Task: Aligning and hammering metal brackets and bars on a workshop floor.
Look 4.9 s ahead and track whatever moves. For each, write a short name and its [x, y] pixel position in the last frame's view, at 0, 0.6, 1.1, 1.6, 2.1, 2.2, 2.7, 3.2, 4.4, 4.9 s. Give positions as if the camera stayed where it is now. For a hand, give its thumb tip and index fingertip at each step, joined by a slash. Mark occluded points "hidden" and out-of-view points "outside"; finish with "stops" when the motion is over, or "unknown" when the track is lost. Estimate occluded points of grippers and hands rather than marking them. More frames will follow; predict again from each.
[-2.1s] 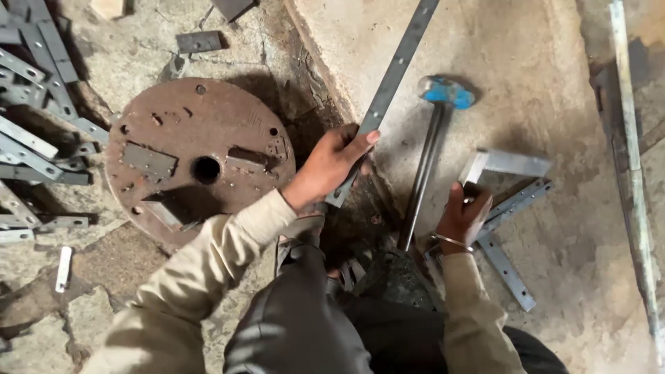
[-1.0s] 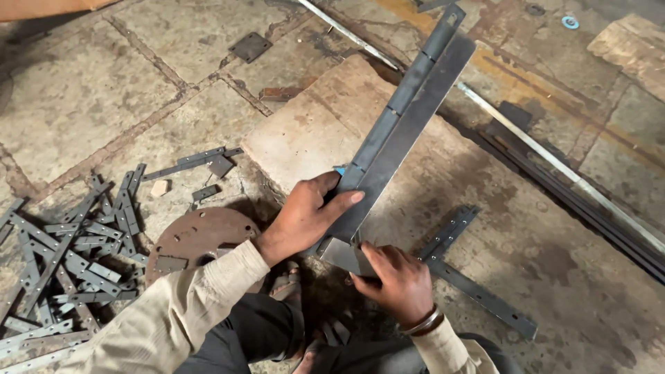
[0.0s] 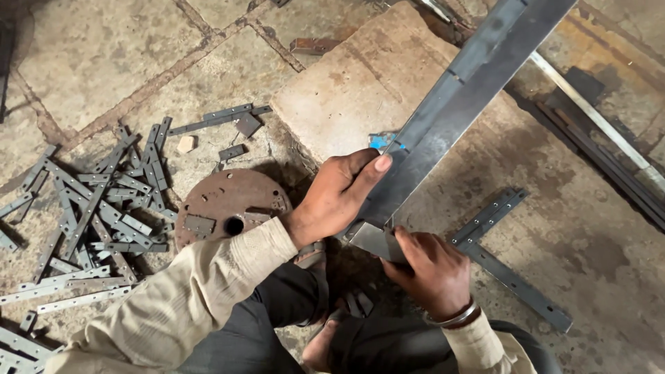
flat steel bar with holes: [434, 102] [433, 110] [414, 89] [390, 86] [393, 75] [393, 74] [400, 76] [401, 75] [376, 85] [384, 79]
steel try square: [431, 151] [433, 153] [419, 147] [407, 148] [400, 150] [400, 149] [398, 152] [401, 151] [389, 149] [387, 152]
left hand: [385, 160]/[373, 178] [385, 165]/[374, 182] [385, 142]/[371, 160] [374, 120]/[368, 143] [372, 119]/[358, 146] [370, 121]/[356, 149] [372, 125]/[365, 148] [374, 127]/[367, 146] [373, 124]/[360, 126] [376, 131]/[362, 123]
right hand: [384, 258]/[397, 226] [387, 262]/[398, 228] [374, 277]/[383, 243] [369, 277]/[370, 244] [364, 279]/[366, 246] [365, 280]/[366, 245] [364, 281]/[364, 247] [362, 280]/[363, 246] [364, 276]/[366, 242] [359, 279]/[360, 245]

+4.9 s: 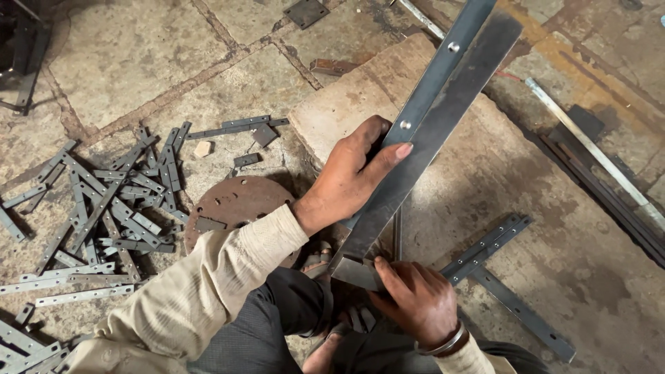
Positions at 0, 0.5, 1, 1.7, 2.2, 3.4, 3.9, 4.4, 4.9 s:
flat steel bar with holes: [420, 102] [422, 106] [427, 91] [434, 83] [439, 124] [459, 122] [326, 112] hidden hidden
steel try square: [410, 171] [413, 176] [413, 163] [422, 169] [476, 153] [476, 149] [456, 211] [494, 251] [471, 224]
left hand: [408, 148]/[394, 140] [409, 155]/[392, 149] [395, 130]/[391, 145] [401, 165]/[380, 158] [397, 192]/[382, 185] [409, 195]/[396, 179] [329, 117]/[333, 126] [195, 202]/[190, 185] [241, 238]/[239, 230]
right hand: [373, 292]/[379, 257] [374, 298]/[379, 263] [374, 289]/[377, 256] [378, 284]/[383, 250] [394, 261]/[410, 230] [400, 258]/[417, 228] [438, 228]/[454, 231] [468, 271]/[476, 281] [481, 282]/[514, 298]

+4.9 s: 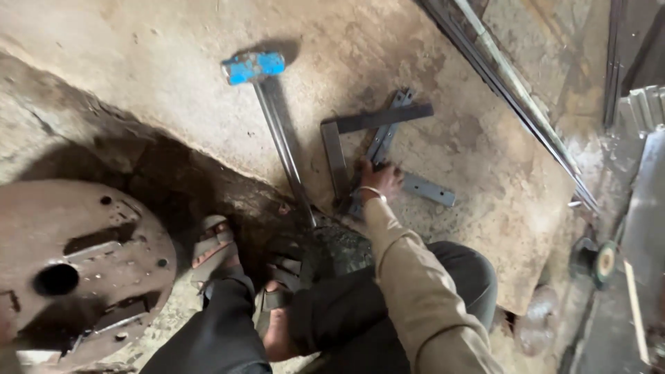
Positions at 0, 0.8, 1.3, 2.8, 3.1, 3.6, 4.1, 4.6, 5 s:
blue-headed sledgehammer: [272, 119] [272, 119] [272, 119] [248, 157] [246, 97] [263, 56] [236, 87] [248, 98] [224, 59]
flat steel bar with holes: [382, 145] [432, 144] [230, 79] [124, 100] [133, 99] [144, 112] [153, 135] [162, 145] [163, 143]
left hand: [12, 235]/outside [137, 151]/[129, 144] [238, 186]/[244, 197] [217, 161]/[226, 170] [221, 160]/[229, 173] [228, 173]/[237, 187] [225, 192]/[232, 204] [227, 202]/[234, 214] [227, 210]/[236, 221]
right hand: [367, 159]/[394, 164] [418, 160]/[419, 167] [268, 175]/[267, 182] [289, 196]/[297, 202] [306, 169]/[298, 175] [309, 126]/[303, 147] [294, 146]/[288, 153] [299, 151]/[297, 156] [295, 135]/[294, 150]

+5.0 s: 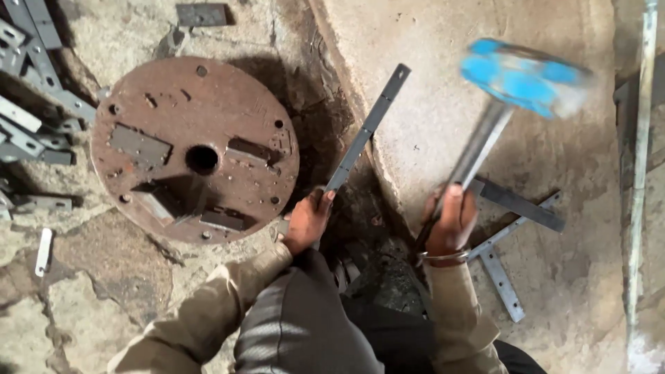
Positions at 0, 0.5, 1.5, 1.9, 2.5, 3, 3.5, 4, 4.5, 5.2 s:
blue-headed sledgehammer: [490, 125] [442, 134] [452, 146] [458, 138] [450, 145] [536, 169] [505, 149] [533, 152] [456, 145] [456, 139]
flat steel bar with holes: [363, 138] [366, 140] [419, 118] [441, 108] [388, 112] [387, 101] [378, 117] [366, 135] [355, 143] [409, 127]
left hand: [330, 197]/[326, 208] [323, 200]/[320, 188] [408, 152]/[434, 181] [436, 130]/[454, 171] [357, 175]/[360, 195] [356, 158]/[351, 172] [346, 171]/[343, 187] [331, 190]/[326, 204] [319, 204]/[312, 214] [406, 172]/[402, 200]
right hand: [451, 187]/[437, 195] [428, 180]/[421, 194] [436, 180]/[430, 190] [425, 186]/[436, 180] [434, 183]/[420, 198] [469, 204]/[453, 195] [457, 188]/[445, 183] [471, 198]/[446, 202] [431, 188]/[423, 197] [430, 182]/[425, 195]

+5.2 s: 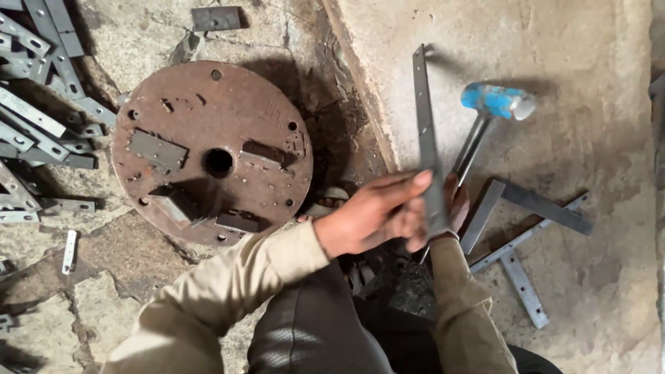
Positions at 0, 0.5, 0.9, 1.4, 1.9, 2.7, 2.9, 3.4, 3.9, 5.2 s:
blue-headed sledgehammer: [475, 137] [469, 128] [468, 135] [545, 145] [508, 95] [525, 164] [461, 130] [474, 122] [475, 123] [499, 150]
flat steel bar with holes: [426, 130] [440, 116] [422, 134] [413, 79] [410, 91] [384, 129] [381, 127] [459, 113] [463, 111] [437, 116]
left hand: [422, 177]/[417, 205] [433, 150]/[441, 184] [418, 186]/[432, 215] [382, 137]/[377, 149] [374, 146]/[371, 153] [348, 187]/[340, 196] [347, 185]/[340, 192] [454, 148]/[466, 168] [454, 146]/[461, 181] [417, 167]/[432, 180]
right hand: [446, 182]/[440, 195] [446, 181]/[437, 195] [447, 175]/[437, 190] [474, 209]/[472, 208] [484, 168]/[466, 175] [465, 196]/[460, 190] [452, 176]/[436, 197] [471, 181]/[452, 194] [461, 178]/[446, 190] [470, 188]/[458, 201]

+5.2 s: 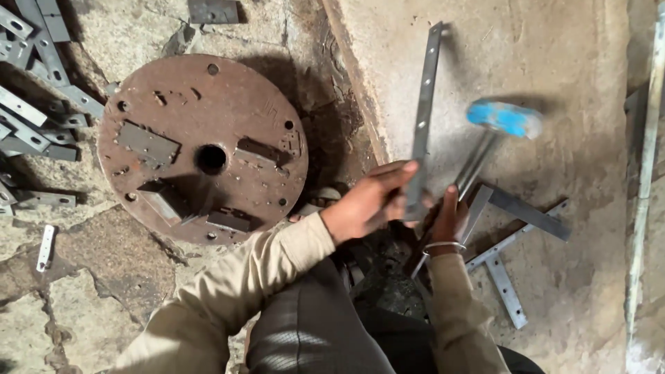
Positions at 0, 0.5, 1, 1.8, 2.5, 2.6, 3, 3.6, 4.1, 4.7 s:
blue-headed sledgehammer: [481, 151] [462, 137] [534, 146] [472, 148] [456, 143] [454, 144] [454, 144] [475, 113] [470, 127] [446, 102]
flat steel bar with holes: [423, 116] [441, 107] [401, 105] [447, 117] [443, 117] [440, 117] [380, 114] [368, 133] stops
left hand: [404, 165]/[418, 178] [435, 133]/[445, 157] [378, 175]/[373, 178] [446, 145]/[444, 174] [435, 144]/[446, 173] [430, 145]/[443, 172] [359, 173]/[365, 195] [344, 187]/[341, 208] [339, 192]/[337, 212] [339, 194]/[337, 211]
right hand: [454, 187]/[443, 200] [438, 195]/[438, 192] [476, 198]/[459, 204] [450, 199]/[437, 211] [438, 200]/[430, 210] [437, 199]/[429, 210] [440, 198]/[425, 209] [446, 171]/[432, 180] [446, 169]/[439, 168] [437, 156]/[431, 175]

